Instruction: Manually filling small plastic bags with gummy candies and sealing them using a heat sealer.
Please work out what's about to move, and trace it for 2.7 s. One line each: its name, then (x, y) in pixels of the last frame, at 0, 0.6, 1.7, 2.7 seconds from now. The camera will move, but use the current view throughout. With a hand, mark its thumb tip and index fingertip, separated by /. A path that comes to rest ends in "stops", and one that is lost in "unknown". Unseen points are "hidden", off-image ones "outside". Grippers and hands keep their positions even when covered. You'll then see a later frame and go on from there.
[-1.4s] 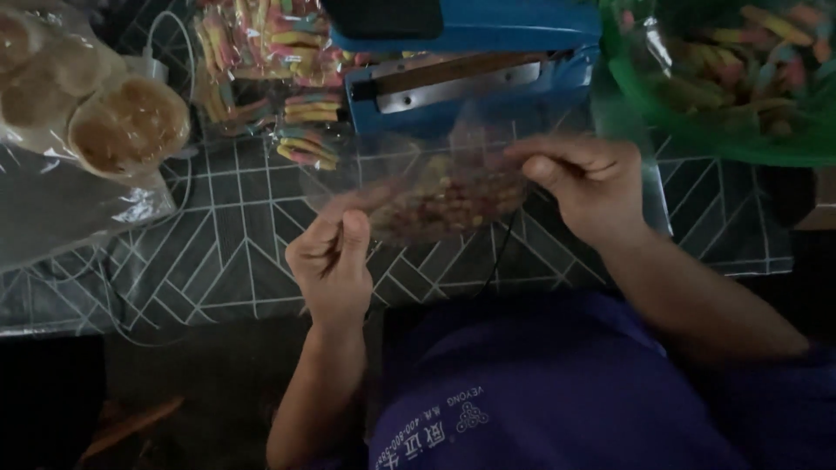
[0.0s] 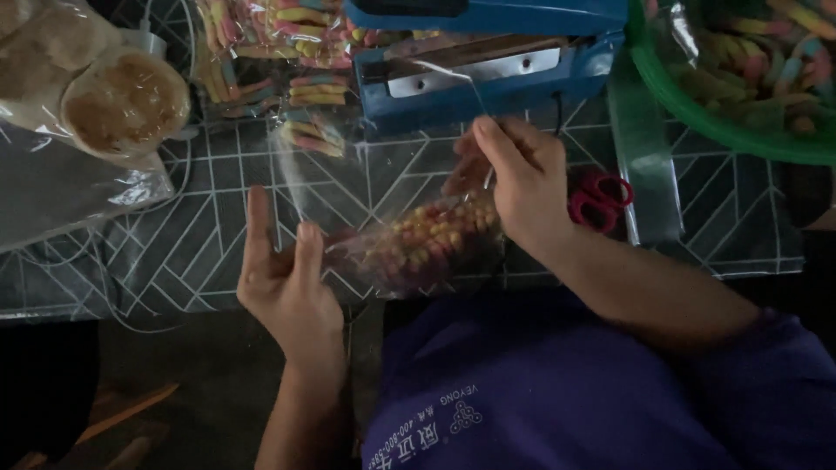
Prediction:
clear plastic bag of gummy worms: (411, 222) (447, 152) (453, 147) (463, 147)
left hand: (303, 230)/(249, 201) (341, 89)/(288, 59) (355, 77)/(303, 46) (368, 75)/(306, 37)
right hand: (477, 120)/(450, 165) (543, 42)/(514, 63) (494, 137)/(528, 80) outside

